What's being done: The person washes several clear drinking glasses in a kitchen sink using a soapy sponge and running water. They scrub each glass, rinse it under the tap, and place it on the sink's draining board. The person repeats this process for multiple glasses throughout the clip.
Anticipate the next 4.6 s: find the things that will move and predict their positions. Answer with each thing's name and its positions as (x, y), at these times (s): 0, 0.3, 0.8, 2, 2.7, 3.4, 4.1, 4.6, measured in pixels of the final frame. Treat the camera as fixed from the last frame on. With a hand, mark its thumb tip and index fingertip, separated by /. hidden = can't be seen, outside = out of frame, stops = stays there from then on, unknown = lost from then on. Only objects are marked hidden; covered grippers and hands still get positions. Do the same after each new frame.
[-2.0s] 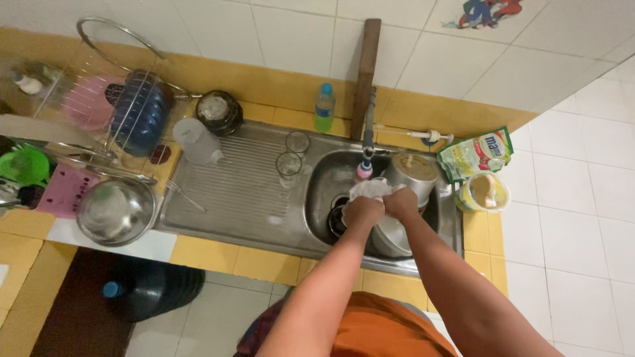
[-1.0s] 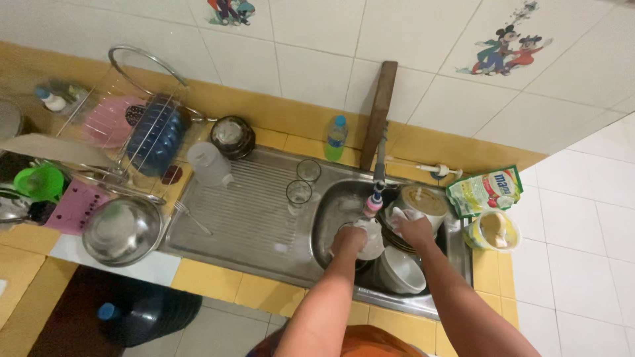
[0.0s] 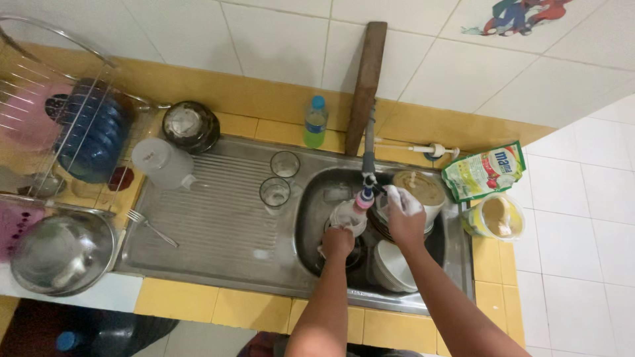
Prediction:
metal tap handle: (382, 183) (384, 190) (379, 185) (378, 180) (377, 179) (391, 160) stops
left hand: (346, 228)/(343, 232) (345, 226)/(336, 230) (346, 227)/(342, 231) (348, 221)/(349, 231) (352, 213)/(343, 226) (346, 214)/(336, 218) (343, 211)/(338, 217) (348, 213)/(341, 213)
right hand: (392, 193)/(389, 193) (386, 207)/(383, 204) (378, 194)/(381, 187) (375, 189)/(374, 187) (373, 204)/(374, 193) (339, 204)/(345, 201) (342, 196)/(345, 190) (344, 200)/(342, 196)

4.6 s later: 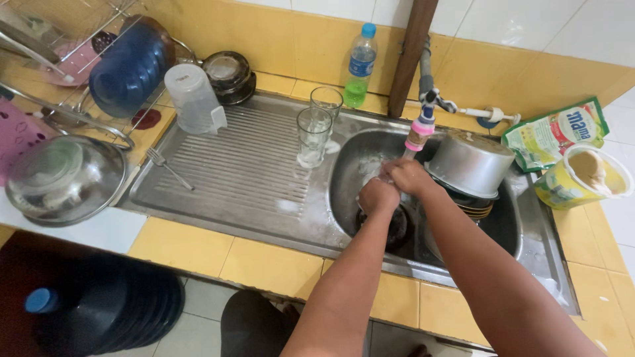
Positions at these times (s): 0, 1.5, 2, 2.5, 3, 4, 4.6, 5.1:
small clear round dish: (385, 182) (418, 183) (403, 175) (408, 175) (408, 175) (409, 177) (409, 184) (403, 195)
left hand: (394, 182)/(385, 187) (432, 163)/(427, 161) (409, 153)/(410, 168) (391, 145)/(405, 157) (381, 158)/(381, 155) (407, 152)/(413, 165) (404, 162)/(402, 175) (406, 165)/(403, 184)
right hand: (388, 171)/(384, 172) (425, 181)/(419, 186) (423, 161)/(418, 168) (428, 161)/(419, 171) (434, 155)/(429, 168) (408, 176)/(413, 171) (409, 195)/(419, 168) (408, 191)/(410, 190)

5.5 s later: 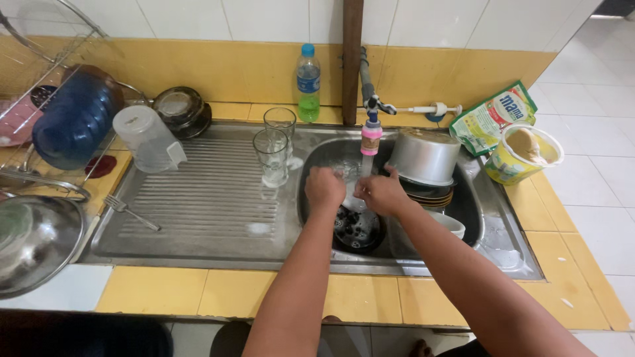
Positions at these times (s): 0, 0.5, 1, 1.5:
small clear round dish: (343, 185) (358, 175) (357, 174) (346, 184)
left hand: (338, 174)/(332, 178) (340, 163)/(341, 168) (345, 163)/(339, 164) (328, 171)/(345, 179)
right hand: (360, 193)/(362, 194) (381, 162)/(371, 169) (374, 178)/(371, 176) (358, 166)/(353, 170)

